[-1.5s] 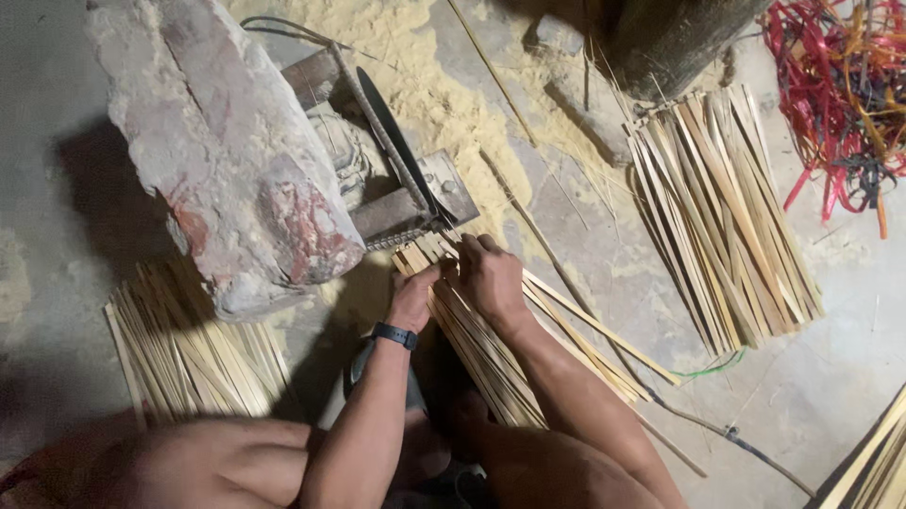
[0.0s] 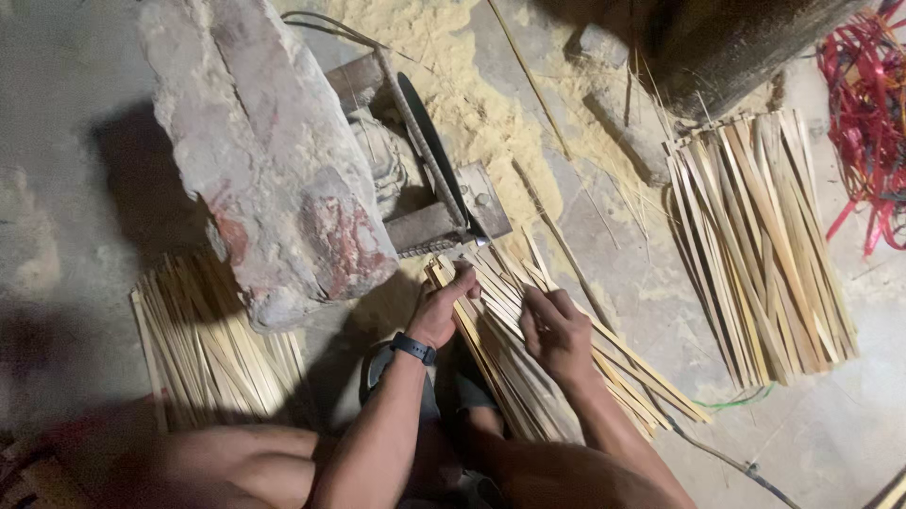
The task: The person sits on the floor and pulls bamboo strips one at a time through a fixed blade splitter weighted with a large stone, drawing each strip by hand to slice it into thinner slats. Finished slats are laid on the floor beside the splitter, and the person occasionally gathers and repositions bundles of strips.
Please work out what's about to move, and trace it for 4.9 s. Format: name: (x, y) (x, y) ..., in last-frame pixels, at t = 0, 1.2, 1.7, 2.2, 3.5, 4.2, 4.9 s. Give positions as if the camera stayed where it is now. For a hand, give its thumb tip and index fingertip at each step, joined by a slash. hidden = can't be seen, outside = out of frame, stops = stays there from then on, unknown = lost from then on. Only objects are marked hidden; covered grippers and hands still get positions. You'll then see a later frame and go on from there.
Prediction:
right hand: (531, 312)/(525, 290) (526, 318)/(520, 297) (519, 305)/(513, 290) (509, 286)/(503, 269) (491, 270)/(492, 261) (498, 278)/(497, 268) (524, 300)/(520, 279)

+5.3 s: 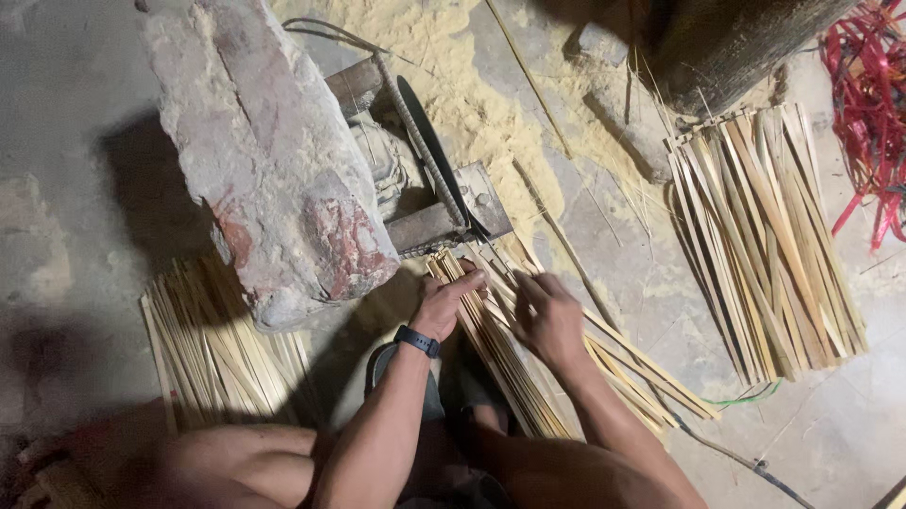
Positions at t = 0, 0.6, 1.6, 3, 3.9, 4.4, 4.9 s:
left hand: (479, 279)/(479, 271) (482, 279)/(486, 268) (478, 279)/(477, 269) (480, 278)/(486, 275) (487, 280)/(488, 266) (486, 286)/(468, 299) (477, 285)/(425, 287)
right hand: (518, 292)/(514, 265) (523, 299)/(521, 289) (504, 276)/(515, 279) (526, 307)/(522, 292) (525, 308)/(519, 291) (523, 308)/(524, 285) (508, 282)/(507, 269)

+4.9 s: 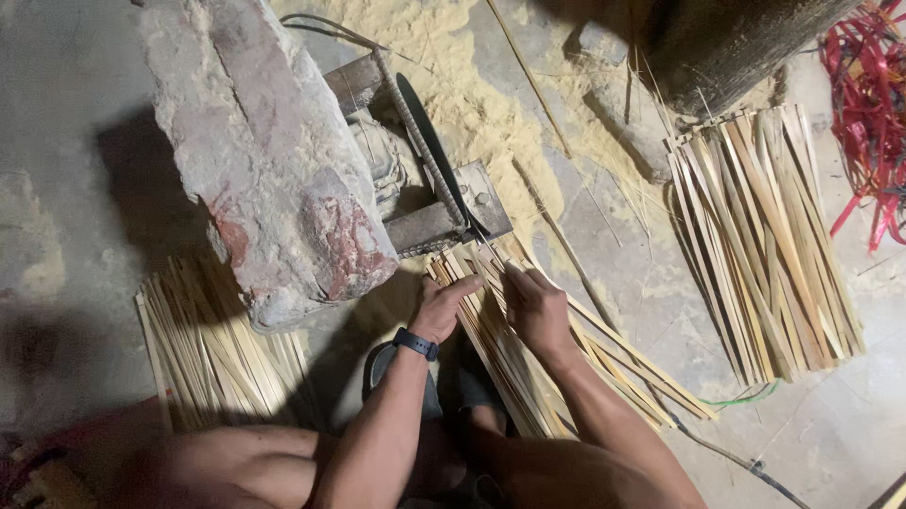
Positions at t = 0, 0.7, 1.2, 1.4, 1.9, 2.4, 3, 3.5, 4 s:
left hand: (475, 284)/(423, 286) (478, 274)/(480, 266) (478, 279)/(428, 283) (485, 277)/(480, 269) (477, 280)/(478, 279) (476, 275)/(474, 268) (477, 279)/(472, 274) (477, 282)/(478, 269) (482, 280)/(483, 275)
right hand: (507, 281)/(507, 268) (529, 309)/(523, 298) (497, 276)/(497, 263) (521, 318)/(526, 299) (525, 307)/(520, 300) (519, 294)/(520, 277) (504, 268)/(499, 254) (543, 321)/(532, 323) (524, 305)/(517, 291)

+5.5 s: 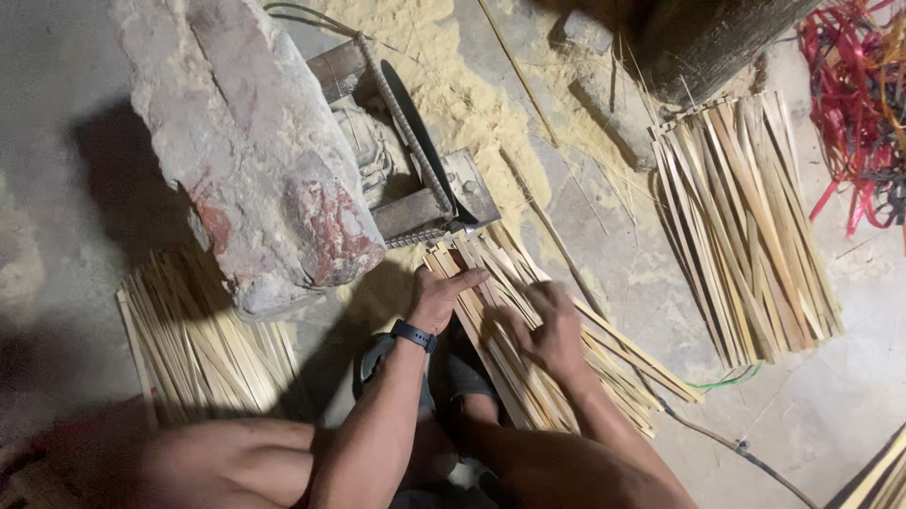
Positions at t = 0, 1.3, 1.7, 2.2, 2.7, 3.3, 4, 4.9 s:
left hand: (485, 274)/(468, 282) (478, 261)/(444, 264) (471, 267)/(464, 267) (467, 261)/(466, 254) (464, 273)/(463, 253) (469, 273)/(470, 257) (468, 268)/(468, 261) (473, 271)/(477, 255)
right hand: (512, 304)/(515, 285) (511, 296)/(505, 279) (511, 289)/(507, 273) (502, 283)/(501, 262) (480, 273)/(485, 248) (503, 272)/(497, 265) (512, 296)/(507, 279) (502, 278)/(501, 264)

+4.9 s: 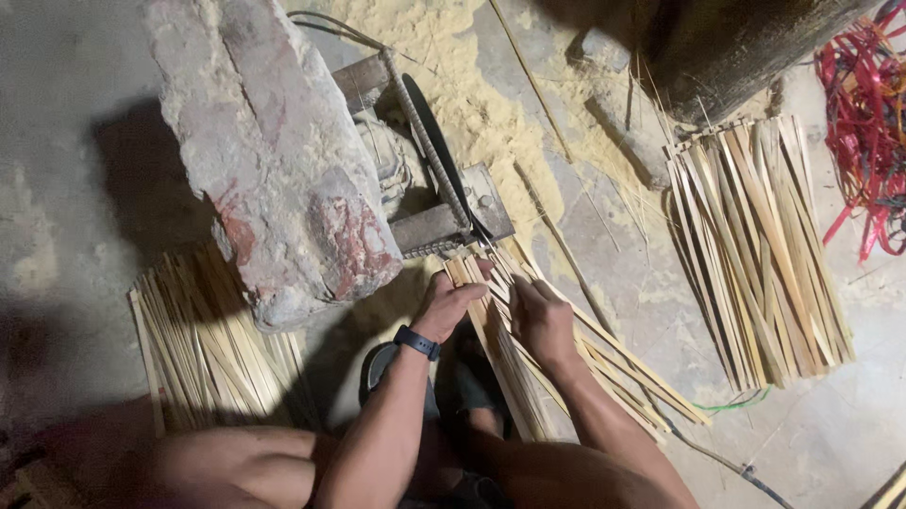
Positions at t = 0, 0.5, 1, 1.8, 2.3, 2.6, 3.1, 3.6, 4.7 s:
left hand: (484, 285)/(489, 269) (491, 277)/(466, 268) (481, 277)/(479, 270) (485, 282)/(478, 274) (478, 286)/(475, 281) (478, 273)/(477, 270) (483, 284)/(487, 268) (489, 284)/(488, 281) (488, 289)/(492, 271)
right hand: (514, 293)/(512, 279) (525, 322)/(526, 296) (508, 282)/(501, 262) (522, 310)/(519, 288) (525, 299)/(519, 282) (500, 283)/(499, 263) (513, 280)/(508, 276) (519, 319)/(514, 303) (518, 300)/(512, 292)

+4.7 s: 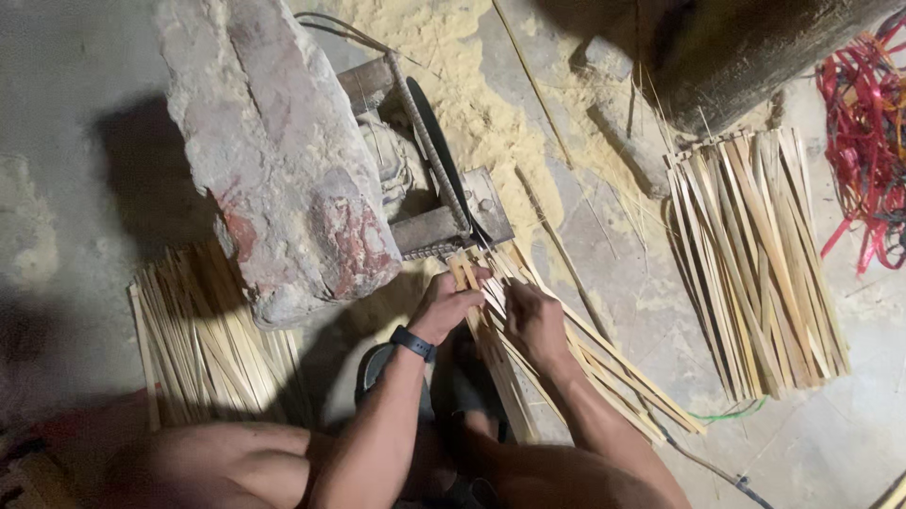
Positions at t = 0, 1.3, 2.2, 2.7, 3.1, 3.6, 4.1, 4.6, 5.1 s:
loose bunch of thin bamboo slats: (580, 353) (580, 353) (580, 353) (580, 353) (580, 353) (580, 353) (580, 353) (580, 353) (556, 357)
left hand: (486, 293)/(491, 275) (496, 294)/(489, 294) (493, 281)/(492, 281) (480, 282)/(480, 275) (479, 305)/(483, 281) (497, 284)/(496, 279) (481, 307)/(487, 300) (484, 275)/(485, 284) (549, 374)/(553, 373)
right hand: (516, 306)/(510, 297) (503, 327)/(502, 318) (519, 325)/(521, 302) (515, 298)/(510, 285) (508, 290)/(507, 282) (518, 319)/(517, 311) (511, 289)/(512, 272) (499, 281)/(500, 277) (537, 367)/(575, 313)

